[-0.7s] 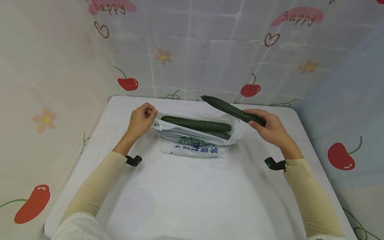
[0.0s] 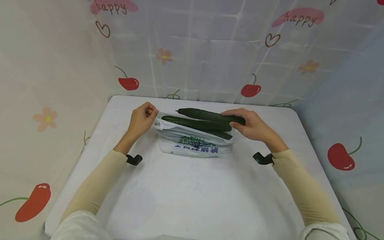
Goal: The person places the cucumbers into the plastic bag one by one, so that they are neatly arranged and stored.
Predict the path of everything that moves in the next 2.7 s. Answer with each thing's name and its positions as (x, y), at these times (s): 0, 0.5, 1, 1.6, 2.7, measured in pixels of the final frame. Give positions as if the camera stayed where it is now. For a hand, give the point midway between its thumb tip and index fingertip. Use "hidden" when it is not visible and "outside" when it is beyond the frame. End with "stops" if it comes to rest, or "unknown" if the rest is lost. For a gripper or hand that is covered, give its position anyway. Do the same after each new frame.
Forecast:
dark green cucumber: (211, 116) (197, 119) (189, 118) (188, 116) (190, 114)
right hand: (228, 120) (213, 121) (205, 117) (210, 114) (218, 123)

